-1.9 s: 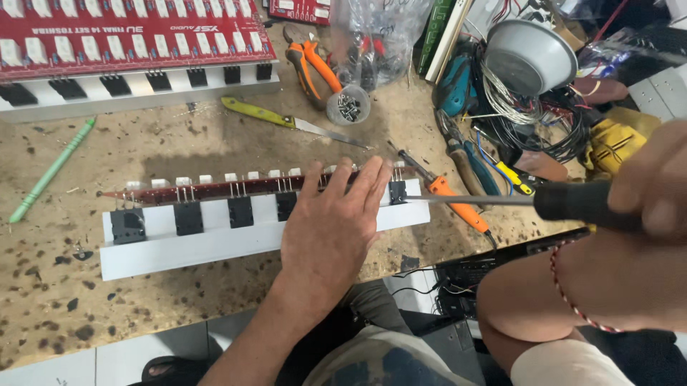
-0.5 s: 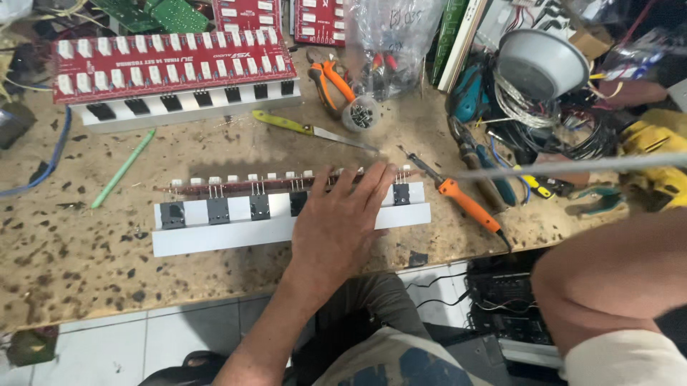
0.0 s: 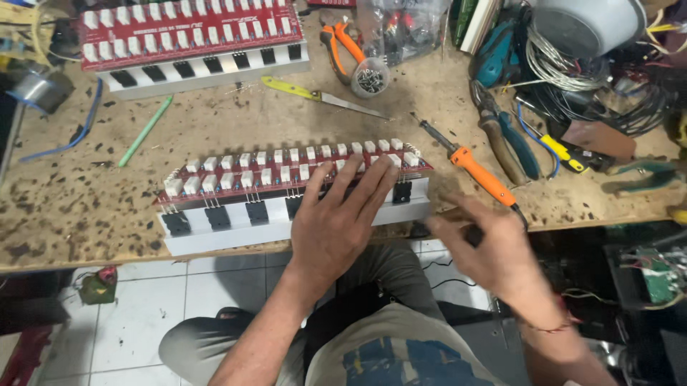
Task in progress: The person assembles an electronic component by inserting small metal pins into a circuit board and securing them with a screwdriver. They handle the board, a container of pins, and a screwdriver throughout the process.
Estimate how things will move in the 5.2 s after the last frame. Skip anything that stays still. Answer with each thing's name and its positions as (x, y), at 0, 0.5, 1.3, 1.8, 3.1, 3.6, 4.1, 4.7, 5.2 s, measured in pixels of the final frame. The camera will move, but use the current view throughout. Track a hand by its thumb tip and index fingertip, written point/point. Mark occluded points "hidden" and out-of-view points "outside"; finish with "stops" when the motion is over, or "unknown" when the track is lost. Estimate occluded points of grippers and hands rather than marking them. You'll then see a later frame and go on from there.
red circuit board on aluminium heatsink: (295, 197) (309, 188) (307, 176) (327, 185) (313, 188) stops
long black-handled screwdriver: (472, 236) (436, 262) (431, 229) (449, 248) (475, 203) hidden hidden hidden (432, 265)
small clear plastic cup of screws: (370, 79) (370, 79) (370, 79) (370, 79) (370, 79) (372, 81) (361, 180) (339, 281) (328, 285)
left hand: (374, 194)/(393, 167) (376, 213)/(386, 169) (153, 264)/(142, 207) (210, 266)/(172, 222) (228, 262)/(196, 236) (205, 295)/(167, 274) (361, 257)/(259, 185) (349, 280)/(299, 249) (335, 286)/(289, 250)
right hand: (435, 226)/(439, 197) (415, 197)/(427, 189) (407, 155)/(419, 168) (425, 186)/(438, 186) (445, 197)/(446, 178) (391, 72)/(395, 73) (364, 161)/(390, 184) (371, 305)/(342, 296) (346, 293)/(323, 285)

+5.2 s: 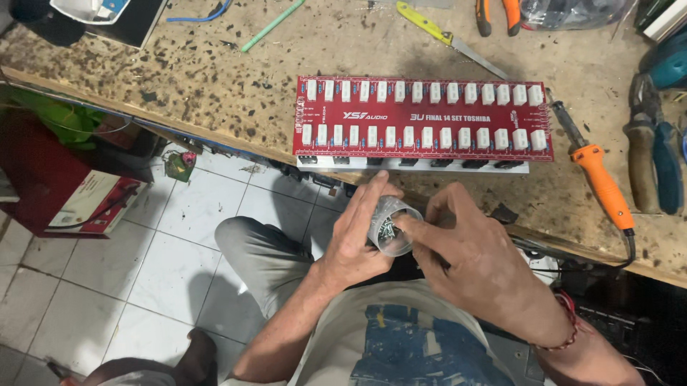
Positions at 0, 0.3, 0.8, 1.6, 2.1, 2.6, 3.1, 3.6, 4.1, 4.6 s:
long black-handled screwdriver: (526, 243) (535, 273) (564, 279) (419, 253) (417, 251) (437, 255) (430, 263) (426, 261) (497, 263) (474, 261)
small clear plastic cup of screws: (394, 227) (395, 240) (395, 244) (387, 244) (385, 240) (385, 239) (393, 243) (391, 241) (239, 186) (245, 76)
small metal screw: hidden hidden hidden hidden hidden hidden hidden hidden (446, 241) (426, 242)
left hand: (407, 228)/(380, 174) (392, 246)/(395, 193) (394, 246)/(404, 193) (397, 251)/(404, 201) (392, 253)/(397, 200) (392, 247)/(390, 193) (393, 255)/(398, 197) (390, 255)/(396, 197) (287, 187)/(251, 153) (282, 87)/(221, 54)
right hand: (417, 238)/(399, 220) (421, 256)/(400, 233) (436, 273)/(397, 240) (400, 252)/(387, 239) (396, 245)/(380, 245) (408, 235)/(388, 221) (409, 249)/(389, 246) (403, 248)/(385, 243) (446, 244)/(451, 237) (432, 242)/(433, 241)

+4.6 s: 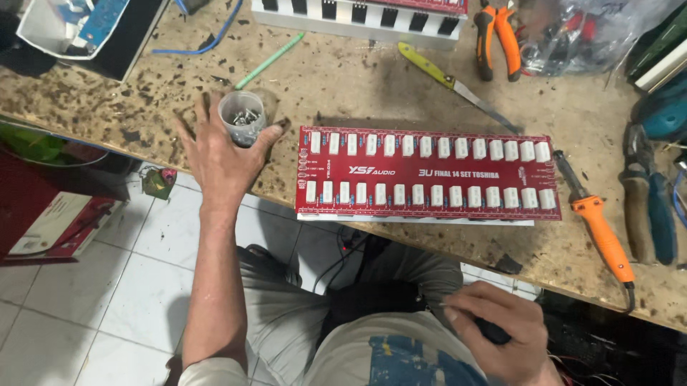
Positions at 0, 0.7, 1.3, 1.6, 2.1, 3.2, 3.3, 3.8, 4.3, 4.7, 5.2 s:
red circuit board on aluminium heatsink: (426, 175) (430, 174) (447, 181) (449, 177) (450, 161) (442, 150) (444, 151) (449, 149) stops
long black-handled screwdriver: (493, 331) (491, 319) (507, 298) (520, 276) (438, 275) (409, 229) (409, 230) (418, 235) (415, 240) (413, 237) (416, 242)
small metal screw: (441, 306) (486, 261) (522, 225) (479, 233) (382, 253) (353, 215) (352, 214) (360, 220) stops
left hand: (282, 131)/(217, 94) (327, 226)/(291, 129) (362, 263)/(294, 184) (387, 264)/(333, 199) (377, 258)/(330, 205) (377, 260)/(288, 202) (382, 254)/(300, 193) (373, 231)/(329, 186) (374, 234)/(326, 188) (373, 233)/(315, 184) (375, 239)/(320, 192)
right hand: (447, 306)/(448, 305) (514, 266)/(512, 272) (521, 230)/(522, 236) (525, 215)/(524, 214) (395, 251)/(384, 246) (360, 214)/(353, 206) (362, 216)/(354, 208) (371, 220)/(362, 215) (370, 225)/(357, 220) (364, 221)/(357, 220) (371, 223)/(362, 223)

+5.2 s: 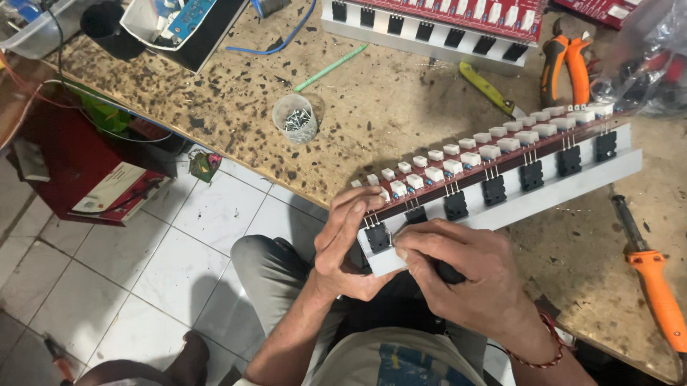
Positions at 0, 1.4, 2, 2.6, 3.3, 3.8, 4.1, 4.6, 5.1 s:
long black-handled screwdriver: (449, 272) (431, 276) (439, 273) (436, 280) (437, 274) (443, 273) (441, 275) (427, 272) (458, 287)
small metal screw: (392, 240) (380, 242) (388, 247) (385, 251) (389, 243) (390, 237) (392, 248) (385, 248) (385, 253)
left hand: (407, 261)/(362, 207) (392, 256)/(360, 229) (399, 260)/(360, 222) (399, 261)/(362, 225) (397, 261)/(363, 226) (399, 266)/(364, 232) (400, 266)/(367, 233) (395, 264)/(365, 234) (401, 268)/(362, 233)
right hand: (405, 245)/(397, 244) (398, 249)/(381, 245) (396, 250)/(387, 253) (394, 259)/(385, 255) (392, 254)/(391, 242) (407, 244)/(391, 238) (401, 251)/(400, 250) (391, 252)/(395, 252) (410, 255)/(405, 245)

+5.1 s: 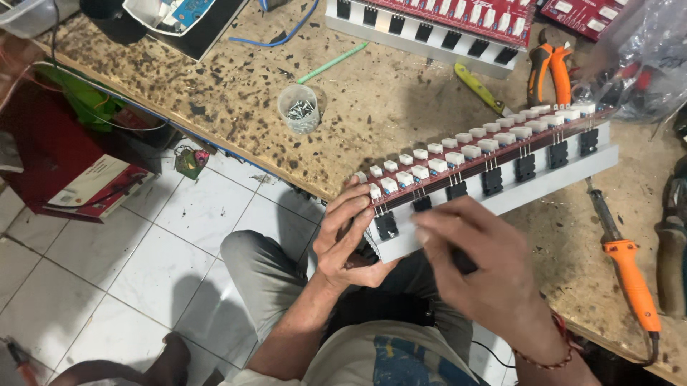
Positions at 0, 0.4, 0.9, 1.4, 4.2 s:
red circuit board on aluminium heatsink: (491, 177) (490, 179) (490, 182) (491, 180) (467, 154)
long black-handled screwdriver: (463, 261) hidden hidden hidden (520, 146)
small metal screw: (391, 233) (389, 236) (384, 235) (392, 239) (376, 193)
left hand: (405, 248)/(371, 212) (376, 245)/(373, 218) (388, 236)/(375, 220) (394, 251)/(374, 219) (392, 217)/(351, 176)
right hand: (417, 233)/(412, 223) (398, 242)/(396, 242) (381, 235)/(415, 265) (402, 248)/(402, 243) outside/(680, 132)

